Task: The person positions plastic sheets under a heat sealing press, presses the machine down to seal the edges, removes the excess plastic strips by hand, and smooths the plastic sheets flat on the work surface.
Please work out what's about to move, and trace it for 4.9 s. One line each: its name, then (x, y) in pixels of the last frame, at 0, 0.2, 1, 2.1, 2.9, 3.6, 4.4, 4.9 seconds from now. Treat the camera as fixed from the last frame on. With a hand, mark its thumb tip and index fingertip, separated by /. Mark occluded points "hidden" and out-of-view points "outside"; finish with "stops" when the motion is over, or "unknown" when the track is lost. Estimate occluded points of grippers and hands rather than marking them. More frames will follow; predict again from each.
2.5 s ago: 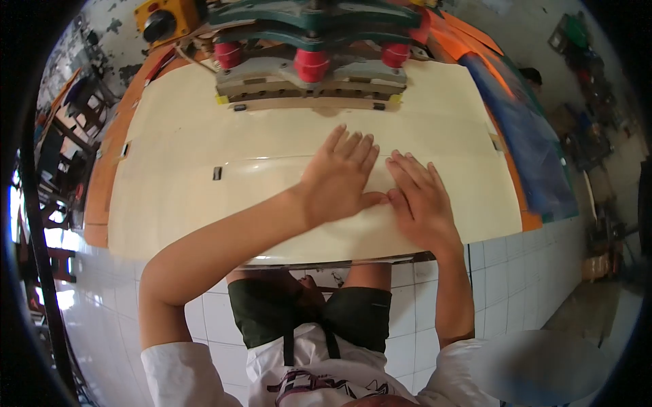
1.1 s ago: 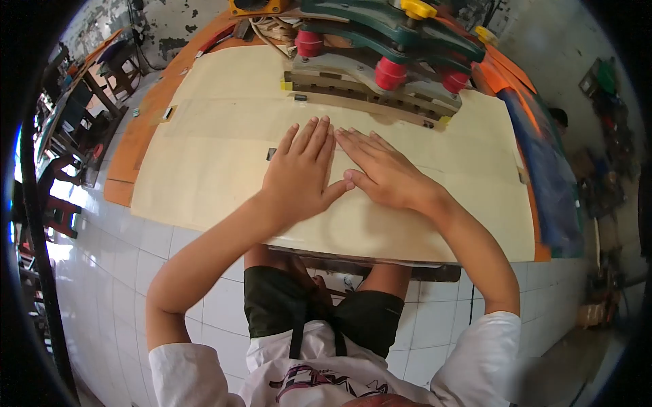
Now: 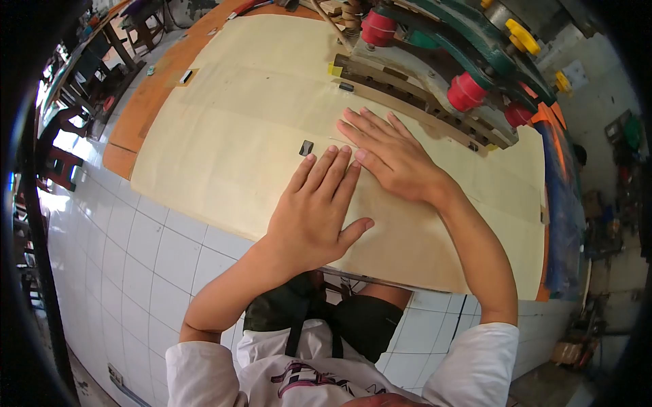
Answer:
clear plastic sheet: (351, 203) (353, 205) (352, 201) hidden (343, 200) (342, 200) (347, 196) (366, 193)
left hand: (367, 219)/(353, 162) (367, 220)/(354, 164) (261, 90)/(264, 81) unknown
right hand: (362, 153)/(345, 125) (360, 151)/(345, 124) (352, 143)/(344, 124) unknown

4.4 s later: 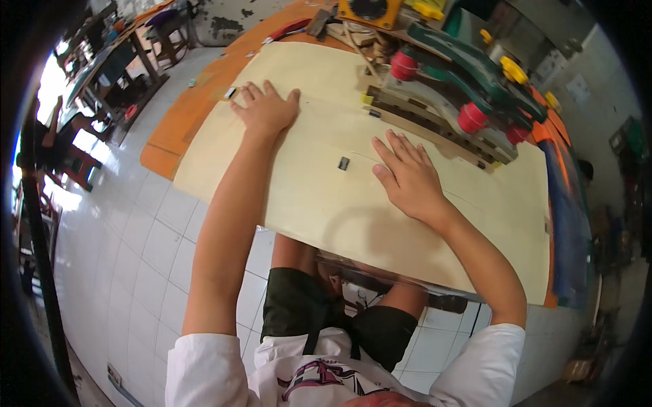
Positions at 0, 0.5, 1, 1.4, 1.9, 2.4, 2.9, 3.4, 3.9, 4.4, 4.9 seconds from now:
clear plastic sheet: (375, 207) (389, 208) (400, 207) (401, 210) (390, 216) (387, 216) (387, 215) (388, 214) (395, 209) (384, 213) (389, 210)
right hand: (378, 170)/(378, 141) (484, 205)/(492, 187) (513, 193)/(520, 186) (512, 190)/(523, 181) (512, 189)/(523, 180) unknown

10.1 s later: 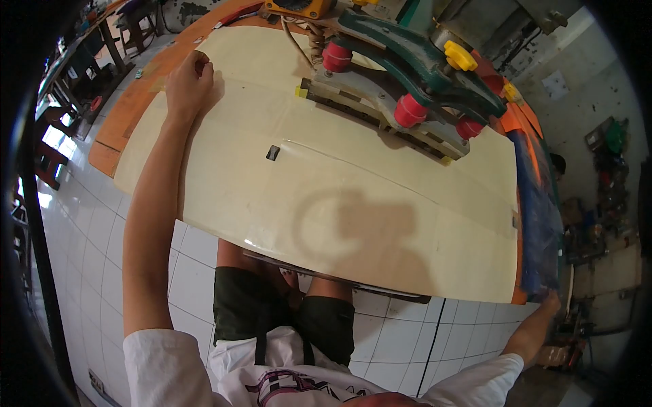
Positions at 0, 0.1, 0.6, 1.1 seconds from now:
right hand: (551, 290)/(551, 296) (551, 291)/(552, 296) (558, 283)/(558, 288) (574, 266)/(571, 267)

